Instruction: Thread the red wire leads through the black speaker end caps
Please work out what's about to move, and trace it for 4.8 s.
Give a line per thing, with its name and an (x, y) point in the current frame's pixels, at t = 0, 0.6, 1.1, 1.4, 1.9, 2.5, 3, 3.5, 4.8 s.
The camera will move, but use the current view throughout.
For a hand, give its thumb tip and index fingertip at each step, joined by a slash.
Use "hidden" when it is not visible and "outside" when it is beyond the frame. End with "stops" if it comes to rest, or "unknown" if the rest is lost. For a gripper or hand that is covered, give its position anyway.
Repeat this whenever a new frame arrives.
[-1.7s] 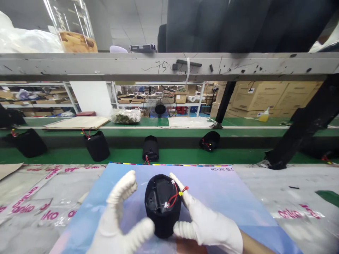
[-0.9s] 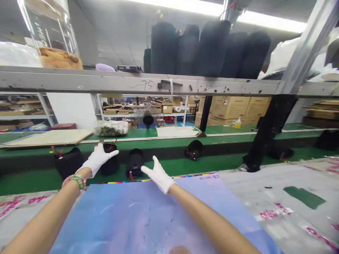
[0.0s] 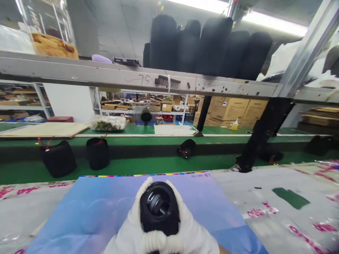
black cylindrical speaker with red wires: (160, 210) (167, 216) (166, 217) (166, 215) (168, 214) (167, 215) (171, 216) (171, 215) (163, 232)
left hand: (164, 229)/(153, 179) (165, 208)/(164, 194) (163, 211)/(162, 196) (164, 221)/(156, 189) (169, 240)/(161, 185) (167, 231)/(162, 187) (157, 211)/(161, 185) (156, 201)/(163, 185) unknown
right hand: outside/(162, 181) (146, 223)/(159, 181) (148, 229)/(156, 186) (161, 240)/(162, 185) outside/(162, 188) (180, 197)/(165, 193) (182, 207)/(172, 187) (182, 227)/(172, 188) (183, 207)/(171, 196)

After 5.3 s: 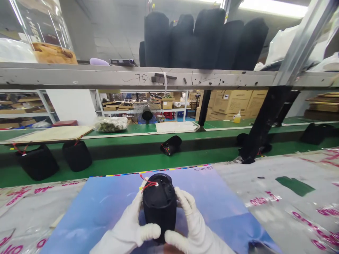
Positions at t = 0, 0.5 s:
left hand: (157, 233)/(154, 185) (154, 240)/(161, 233)
right hand: (168, 238)/(179, 193) (178, 216)/(174, 204)

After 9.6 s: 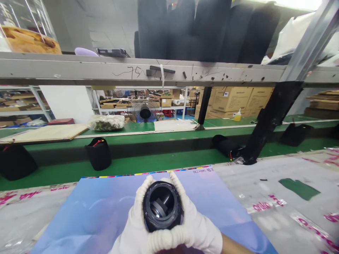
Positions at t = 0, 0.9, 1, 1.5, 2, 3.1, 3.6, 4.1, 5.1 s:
black cylindrical speaker with red wires: (163, 207) (165, 207) (165, 208) (164, 212) (166, 211) (165, 213) (142, 202) (152, 201) (159, 225)
left hand: (170, 239)/(149, 181) (173, 228)/(153, 170) (171, 223)/(162, 177) (166, 214)/(161, 181) (154, 198)/(156, 177) (169, 220)/(160, 179) (116, 174)/(123, 174) unknown
right hand: (167, 250)/(172, 174) (186, 234)/(163, 186) (183, 193)/(167, 181) (177, 211)/(165, 183) (178, 218)/(164, 185) (179, 197)/(168, 180) (181, 190)/(186, 155) (152, 234)/(163, 176) (159, 200)/(161, 191)

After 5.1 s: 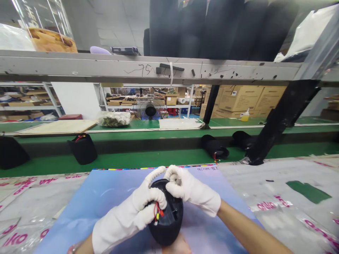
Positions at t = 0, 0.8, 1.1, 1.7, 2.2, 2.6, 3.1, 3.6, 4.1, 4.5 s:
left hand: (160, 207)/(166, 212) (155, 182)/(162, 178) (161, 185)/(165, 189) (165, 182)/(173, 185) (161, 182)/(170, 179) (160, 186)/(167, 182) (159, 184)/(165, 185) (154, 176)/(153, 178) (146, 206)/(154, 193) (152, 183)/(156, 183)
right hand: (166, 191)/(167, 183) (168, 192)/(170, 181) (172, 183)/(166, 180) (173, 193)/(163, 196) (172, 190)/(173, 188) (171, 193)/(178, 187) (178, 175)/(170, 166) (191, 189)/(185, 184) (188, 207)/(180, 181) (183, 197)/(176, 177)

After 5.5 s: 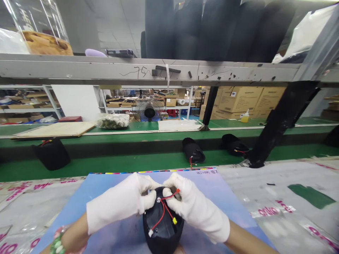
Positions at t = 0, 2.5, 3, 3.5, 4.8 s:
right hand: (167, 194)/(167, 196) (180, 232)/(178, 224) (199, 239)/(194, 209) (208, 215)/(199, 195) (169, 194)/(172, 192)

